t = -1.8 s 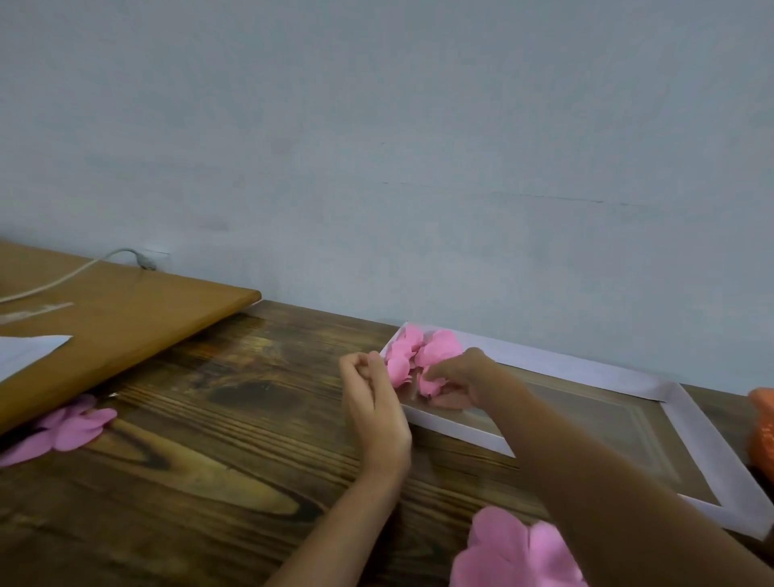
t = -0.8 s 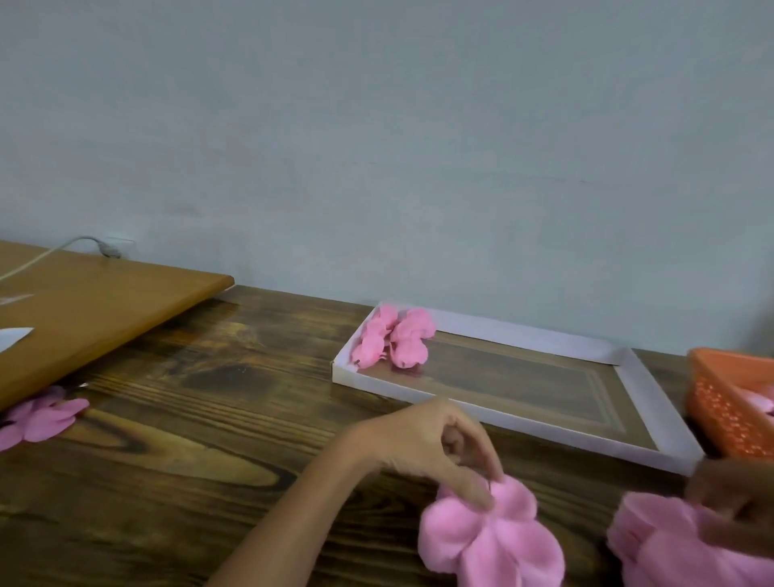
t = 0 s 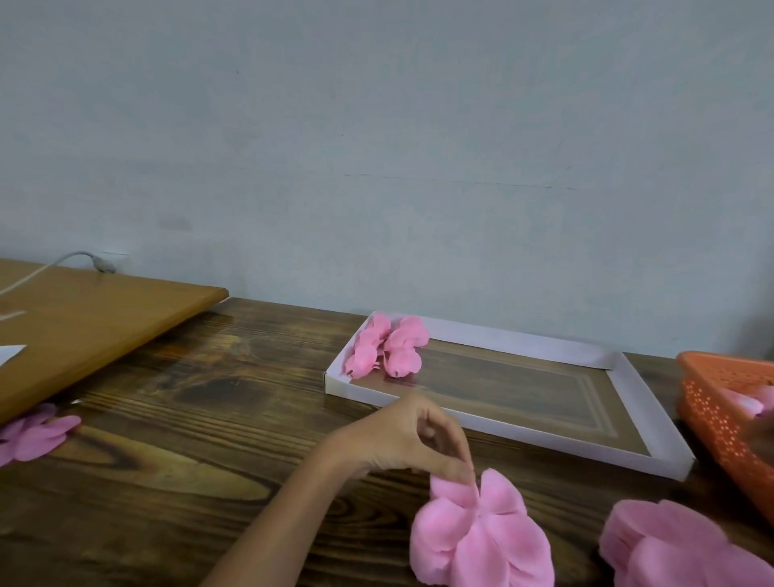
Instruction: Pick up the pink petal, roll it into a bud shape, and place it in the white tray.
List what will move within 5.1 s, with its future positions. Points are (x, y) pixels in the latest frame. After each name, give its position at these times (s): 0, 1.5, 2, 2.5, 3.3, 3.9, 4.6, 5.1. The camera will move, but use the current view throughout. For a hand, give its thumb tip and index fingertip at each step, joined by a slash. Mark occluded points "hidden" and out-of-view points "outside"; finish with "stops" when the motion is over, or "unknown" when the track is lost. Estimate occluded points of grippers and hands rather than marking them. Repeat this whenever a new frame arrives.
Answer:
pink five-lobed petal: hidden hidden (442, 410) (438, 408) (454, 416) (451, 418) (483, 399) (471, 410)
pink bud core: hidden hidden (470, 391) (478, 403) (493, 406) (488, 395) (521, 383) (501, 397)

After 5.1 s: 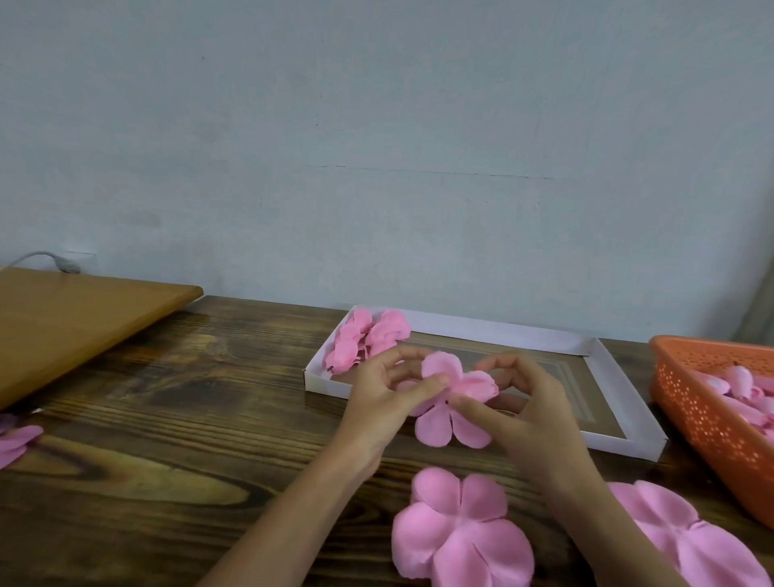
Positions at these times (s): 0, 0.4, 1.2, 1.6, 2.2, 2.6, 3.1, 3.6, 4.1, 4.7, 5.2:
pink five-lobed petal: (451, 402) (435, 404) (457, 396) (442, 402) (471, 400) (436, 432) (417, 436) (408, 426) (398, 413) (416, 397) (430, 403)
pink bud core: (480, 387) (462, 399) (498, 379) (482, 392) (489, 386) (468, 408) (428, 407) (406, 394) (388, 381) (416, 374) (422, 375)
left hand: (446, 377)/(439, 360) (443, 373)/(441, 376) (452, 385)/(448, 356) (434, 366)/(430, 379) (469, 384)/(463, 384) (415, 340)/(462, 377) (413, 365)/(458, 381) (417, 367)/(420, 394) (393, 364)/(403, 382) (392, 336)/(429, 379) (463, 362)/(457, 390)
right hand: (453, 402)/(473, 375) (443, 418)/(462, 400) (470, 390)/(487, 374) (457, 409)/(469, 393) (460, 396)/(471, 361) (434, 421)/(447, 402) (434, 409)/(429, 394) (425, 394)/(433, 379) (401, 448)/(396, 441) (406, 411)/(409, 401) (433, 392)/(444, 398)

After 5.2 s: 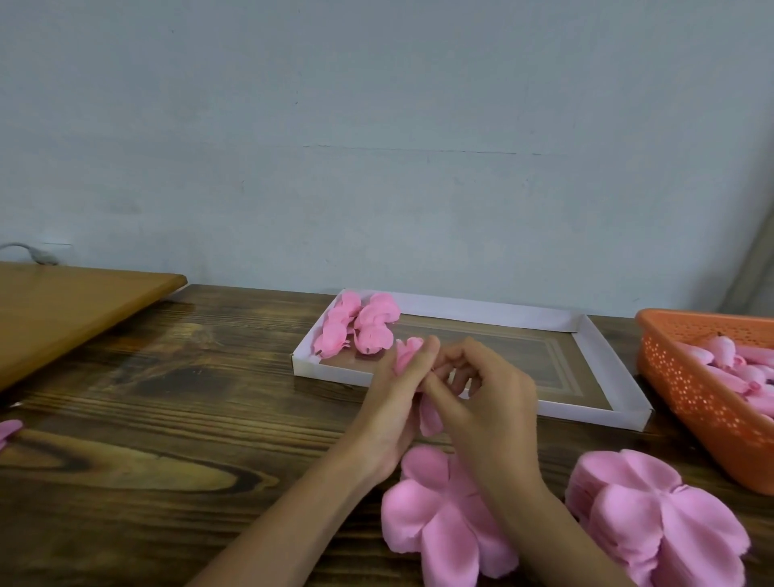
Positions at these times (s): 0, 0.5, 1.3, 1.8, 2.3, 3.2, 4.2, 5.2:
pink five-lobed petal: (417, 381) (388, 377) (418, 369) (410, 369) (410, 380) (413, 367) (412, 373) (405, 380)
pink bud core: (409, 353) (378, 349) (419, 354) (410, 363) (410, 370) (415, 358) (412, 367) hidden
left hand: (449, 339)/(444, 368) (366, 308)/(406, 334) (407, 314)/(454, 352) (457, 386)/(485, 390) (437, 403)/(470, 381) (441, 365)/(442, 363) (456, 382)/(444, 388) (428, 330)/(436, 365)
right hand: (420, 370)/(431, 376) (419, 424)/(407, 387) (420, 372)/(425, 359) (415, 370)/(427, 361) (428, 381)/(437, 366) (414, 382)/(422, 362) (414, 388)/(414, 355) (395, 400)/(403, 370)

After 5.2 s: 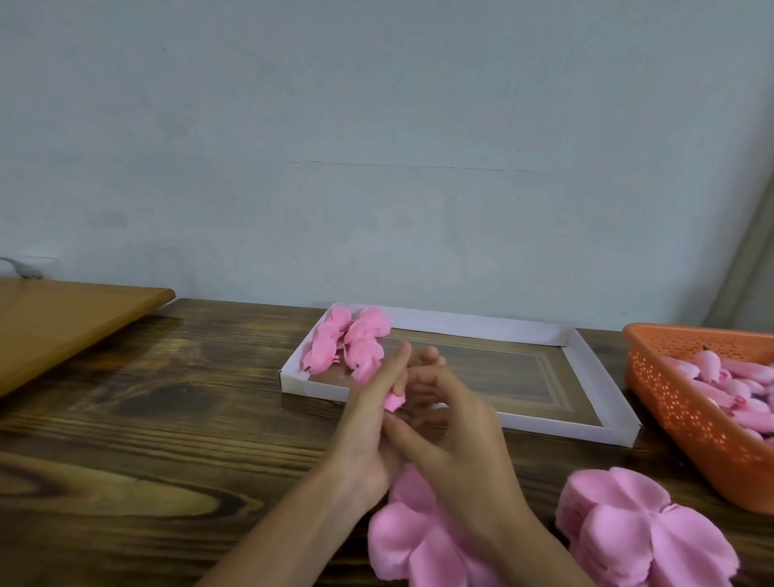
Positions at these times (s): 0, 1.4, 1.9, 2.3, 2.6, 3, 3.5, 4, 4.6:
pink five-lobed petal: (393, 399) (400, 394) (402, 394) (396, 399) (395, 399) (378, 394) (371, 397) (368, 394) (369, 384)
pink bud core: hidden (368, 370) (365, 374) (367, 372) (368, 370) (350, 366) (348, 369) (357, 374) (369, 380)
pink five-lobed petal: (426, 530) (426, 530) (426, 530) (426, 530) (426, 530) (426, 530) (439, 516) (447, 433) (449, 408)
left hand: (415, 348)/(424, 384) (428, 337)/(431, 384) (423, 345)/(431, 383) (422, 345)/(405, 396) (418, 343)/(392, 394) (391, 340)/(377, 387) (386, 351)/(372, 393) (389, 348)/(367, 390) (437, 404)/(385, 409)
right hand: (383, 419)/(391, 388) (393, 398)/(383, 390) (390, 402)/(381, 401) (388, 403)/(380, 411) (391, 411)/(392, 398) (417, 482)/(424, 474) (421, 478)/(416, 471) (436, 391)/(448, 413) (459, 372)/(456, 388)

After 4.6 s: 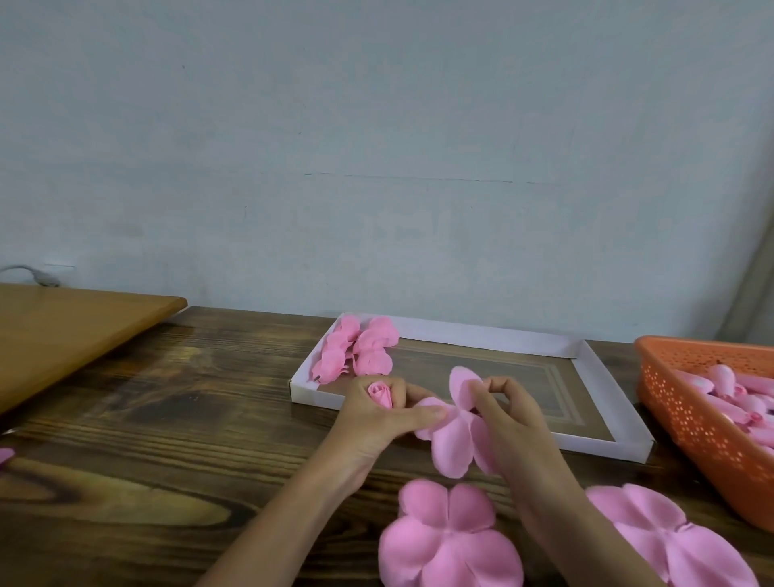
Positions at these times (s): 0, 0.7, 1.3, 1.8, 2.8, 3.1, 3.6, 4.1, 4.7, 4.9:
pink five-lobed petal: (380, 396) (364, 382) (369, 382) (386, 392) (423, 382) (409, 369) (404, 367) (437, 396) (446, 395) (438, 400)
pink bud core: (380, 392) (363, 380) (368, 379) (386, 390) hidden hidden hidden hidden hidden hidden
pink five-lobed petal: (460, 421) (438, 425) (425, 429) (427, 439) (445, 422) (440, 408) (424, 411) (436, 442) (434, 422) (424, 421)
left hand: (447, 417)/(395, 421) (414, 354)/(419, 338) (414, 348)/(421, 341) (438, 361)/(439, 368) (435, 391)/(436, 370) (418, 374)/(418, 355) (415, 364)/(417, 354) (449, 404)/(445, 383) (430, 386)/(414, 362) (432, 381)/(412, 360)
right hand: (469, 385)/(466, 400) (444, 404)/(435, 413) (430, 409)/(421, 410) (411, 423)/(421, 398) (428, 414)/(439, 380) (446, 423)/(454, 379) (446, 438)/(439, 399) (434, 429)/(437, 384) (438, 419)/(445, 388) (433, 423)/(437, 388)

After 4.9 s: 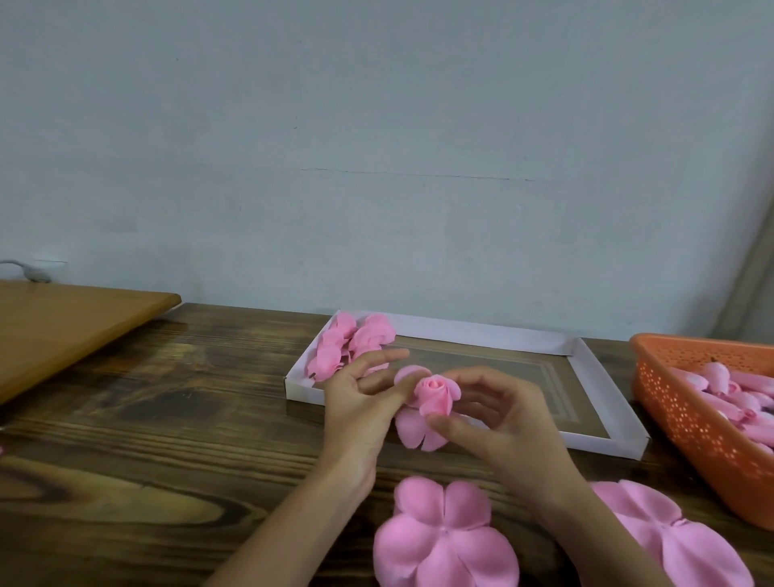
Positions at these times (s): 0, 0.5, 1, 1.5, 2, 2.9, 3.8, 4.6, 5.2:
pink five-lobed petal: (434, 397) (434, 396) (479, 368) (469, 374) (457, 383) (425, 406) (367, 389) (413, 397) (370, 385)
pink five-lobed petal: (420, 418) (423, 433) (448, 400) (433, 399) (445, 415) (421, 439) (384, 435) (417, 419) (384, 419)
left hand: (428, 378)/(408, 356) (427, 370)/(422, 359) (438, 388)/(431, 374) (416, 364)/(415, 368) (428, 360)/(434, 387) (404, 349)/(450, 381) (351, 337)/(385, 370) (400, 341)/(432, 403) (351, 324)/(382, 357)
right hand: (428, 420)/(433, 385) (423, 421)/(435, 399) (461, 386)/(470, 356) (450, 396)/(455, 367) (437, 403)/(442, 373) (410, 425)/(419, 393) (377, 491)/(381, 445) (405, 409)/(415, 408) (396, 415)/(413, 428)

